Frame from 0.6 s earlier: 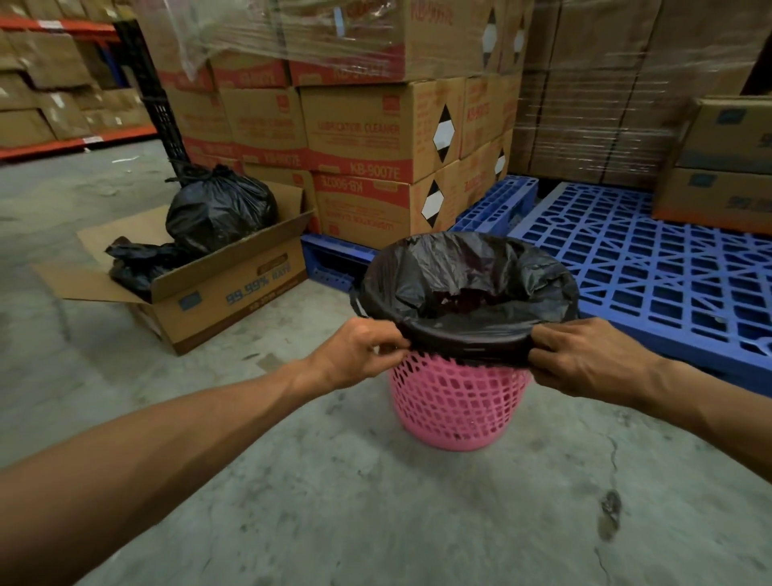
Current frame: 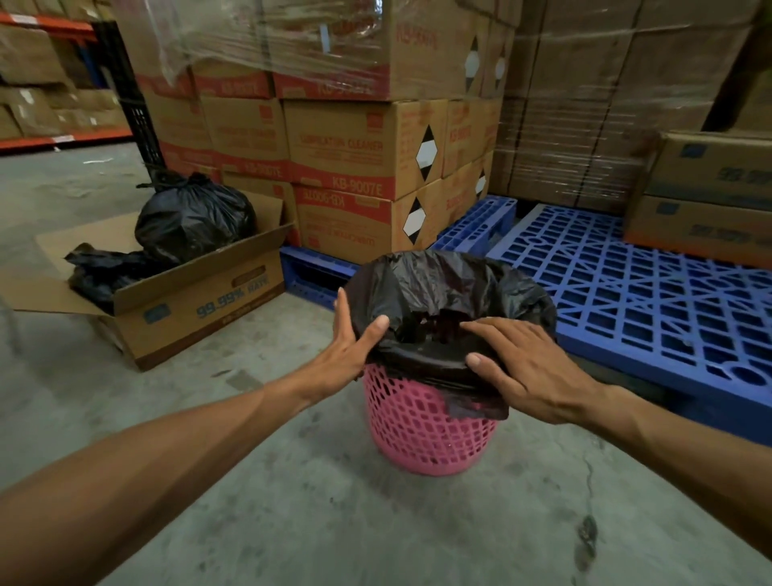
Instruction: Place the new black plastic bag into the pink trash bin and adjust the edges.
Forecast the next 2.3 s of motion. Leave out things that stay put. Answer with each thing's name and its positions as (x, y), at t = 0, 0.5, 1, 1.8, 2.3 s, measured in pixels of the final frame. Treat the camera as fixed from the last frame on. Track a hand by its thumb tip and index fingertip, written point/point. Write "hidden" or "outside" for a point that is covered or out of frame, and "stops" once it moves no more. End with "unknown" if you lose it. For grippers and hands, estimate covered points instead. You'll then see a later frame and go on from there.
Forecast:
black plastic bin liner: (449, 324) (440, 329) (441, 340) (447, 345) (448, 345)
left hand: (391, 318)/(343, 288) (422, 329)/(414, 300) (396, 335)/(414, 308) (402, 338)/(419, 295) (402, 332)/(407, 312)
right hand: (473, 353)/(464, 324) (456, 334)/(450, 308) (470, 323)/(456, 308) (470, 368)/(442, 338) (488, 354)/(469, 336)

